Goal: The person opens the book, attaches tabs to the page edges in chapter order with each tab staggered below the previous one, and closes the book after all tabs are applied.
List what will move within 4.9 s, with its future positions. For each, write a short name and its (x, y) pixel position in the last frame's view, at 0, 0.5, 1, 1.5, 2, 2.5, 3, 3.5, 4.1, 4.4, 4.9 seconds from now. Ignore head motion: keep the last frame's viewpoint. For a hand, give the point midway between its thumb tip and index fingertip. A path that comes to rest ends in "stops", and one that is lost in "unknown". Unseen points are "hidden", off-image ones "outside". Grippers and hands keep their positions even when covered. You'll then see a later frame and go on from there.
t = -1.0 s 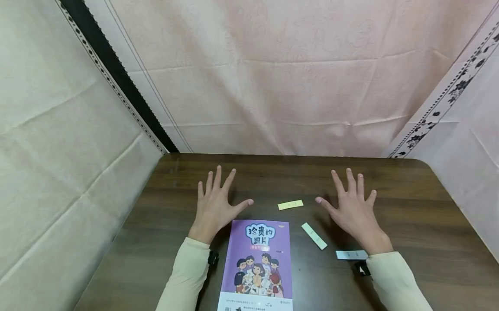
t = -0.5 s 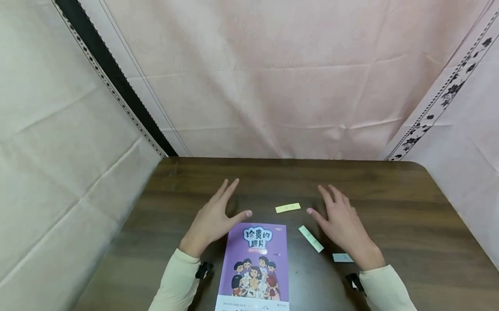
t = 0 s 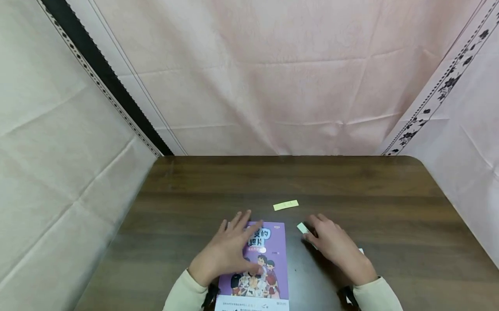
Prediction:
green sticky tab: (306, 232) (306, 230) (310, 231) (310, 229) (310, 218) (309, 208) stops
yellow sticky tab: (286, 205) (286, 205) (286, 205) (286, 205) (286, 205) (286, 205) (286, 205) (287, 204) (293, 205) (300, 213) (311, 233)
left hand: (261, 244) (265, 261) unknown
right hand: (304, 231) (306, 236) (312, 238) (317, 243) (317, 224) (315, 215) (296, 202) (292, 205) (300, 206) (306, 214) (317, 234)

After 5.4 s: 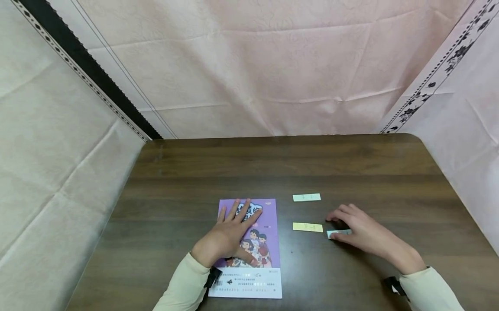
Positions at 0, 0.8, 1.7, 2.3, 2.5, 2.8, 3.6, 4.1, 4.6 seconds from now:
purple illustrated book: (246, 246) (246, 246) (246, 246) (246, 246) (246, 246) (246, 246) (246, 246) (247, 245) (247, 236)
blue sticky tab: (341, 234) (342, 226) (314, 202) (307, 203) (308, 201) (308, 201) (308, 209) stops
right hand: (326, 228) (340, 227) (313, 204) (308, 206) (308, 205) (308, 205) (308, 211) (303, 227) (306, 226)

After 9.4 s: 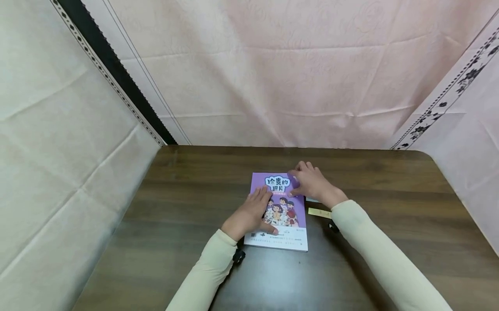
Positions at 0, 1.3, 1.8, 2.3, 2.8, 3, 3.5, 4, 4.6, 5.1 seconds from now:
purple illustrated book: (276, 209) (276, 209) (276, 211) (275, 211) (252, 211) stops
left hand: (273, 210) (273, 211) (276, 196) (265, 202) (207, 200) (201, 212) (233, 204) (259, 198) (260, 201) unknown
right hand: (287, 185) (296, 185) (278, 199) (275, 202) (273, 219) (272, 221) unknown

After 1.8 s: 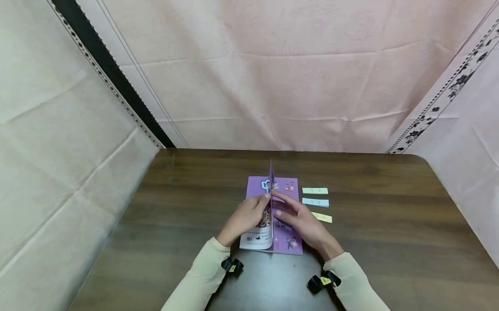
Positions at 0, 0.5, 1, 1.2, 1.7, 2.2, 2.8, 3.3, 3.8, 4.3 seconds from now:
purple illustrated book: (272, 213) (271, 213) (248, 213) stops
left hand: (272, 199) (261, 205) (203, 202) (198, 215) (230, 206) (255, 201) (256, 204) unknown
right hand: (273, 202) (271, 205) (269, 222) (268, 223) unknown

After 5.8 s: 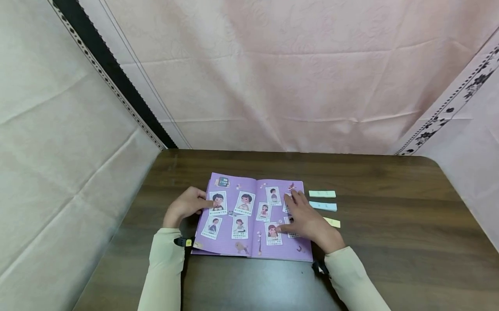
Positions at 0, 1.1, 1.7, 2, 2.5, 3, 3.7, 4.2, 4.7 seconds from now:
left hand: (213, 205) (212, 203) (238, 212) (259, 224) (262, 225) (266, 227) (265, 221) (252, 184) (221, 201)
right hand: (279, 212) (281, 216) (281, 215) (281, 213) (289, 195) (290, 190) (298, 176) (263, 211) (263, 217)

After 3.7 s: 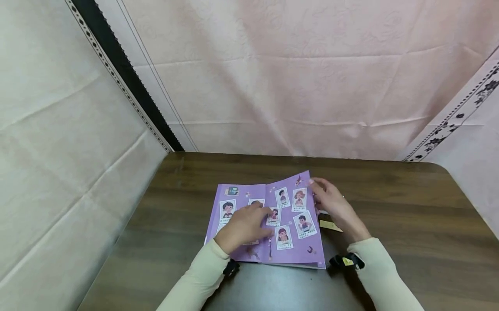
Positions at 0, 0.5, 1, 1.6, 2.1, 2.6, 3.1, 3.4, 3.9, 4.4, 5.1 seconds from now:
purple illustrated book: (265, 223) (266, 223) (266, 224) (264, 225) (264, 225) (266, 222) (269, 212) stops
left hand: (271, 224) (260, 187) (229, 203) (220, 204) (264, 232) (266, 228) (270, 219) (270, 220) (270, 219) (261, 188) (231, 205)
right hand: (305, 180) (270, 214) (270, 220) (269, 225) (272, 225) (296, 194) (297, 185) (299, 184) (308, 196) (278, 204) (270, 229)

